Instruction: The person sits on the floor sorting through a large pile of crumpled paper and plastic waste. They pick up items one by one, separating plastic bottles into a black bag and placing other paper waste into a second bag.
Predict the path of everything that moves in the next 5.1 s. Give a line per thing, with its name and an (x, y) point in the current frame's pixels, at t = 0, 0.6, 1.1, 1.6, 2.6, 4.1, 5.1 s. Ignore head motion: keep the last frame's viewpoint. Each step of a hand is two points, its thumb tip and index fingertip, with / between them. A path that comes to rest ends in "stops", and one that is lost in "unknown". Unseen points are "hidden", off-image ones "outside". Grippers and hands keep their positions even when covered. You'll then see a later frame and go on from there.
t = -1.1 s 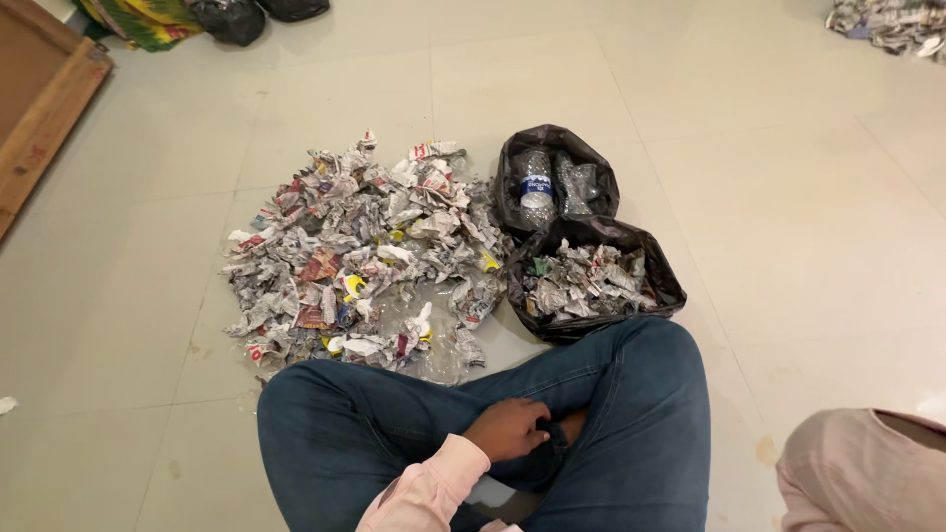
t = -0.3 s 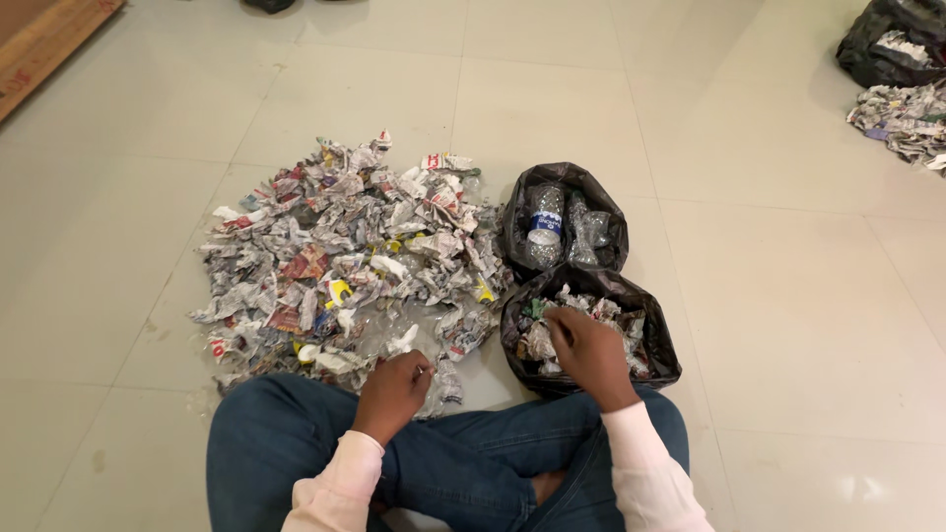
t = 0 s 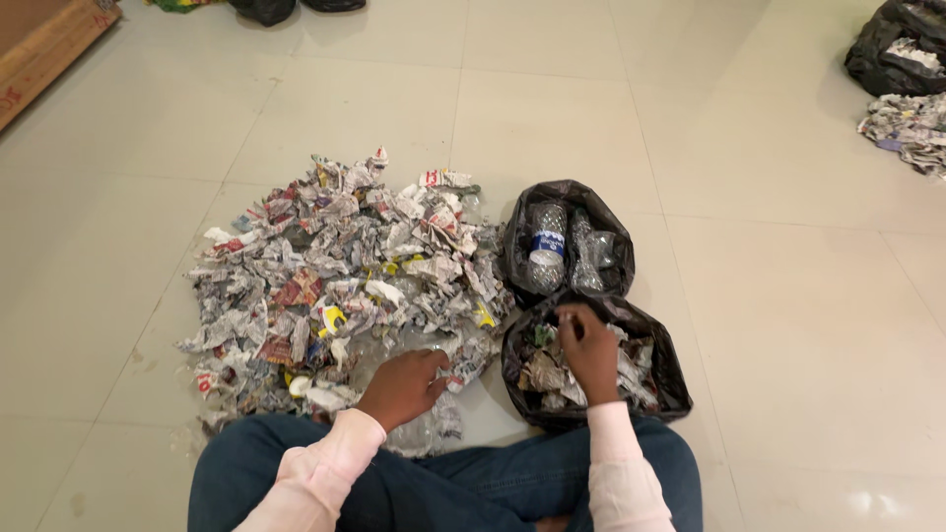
crumpled newspaper piece: (471, 356) (471, 356) (471, 356) (475, 348) (496, 349) (483, 356) hidden
left hand: (443, 382)/(441, 370) (443, 361)/(442, 346) (463, 384)/(467, 367) (481, 406)/(484, 372) (482, 366)/(474, 360) (488, 376)/(494, 355) (483, 367)/(490, 361)
right hand: (564, 319)/(559, 311) (544, 338)/(542, 329) (545, 344)/(542, 335) (550, 324)/(574, 290) (506, 354)/(505, 349) (487, 383)/(473, 332) (659, 304)/(644, 318)

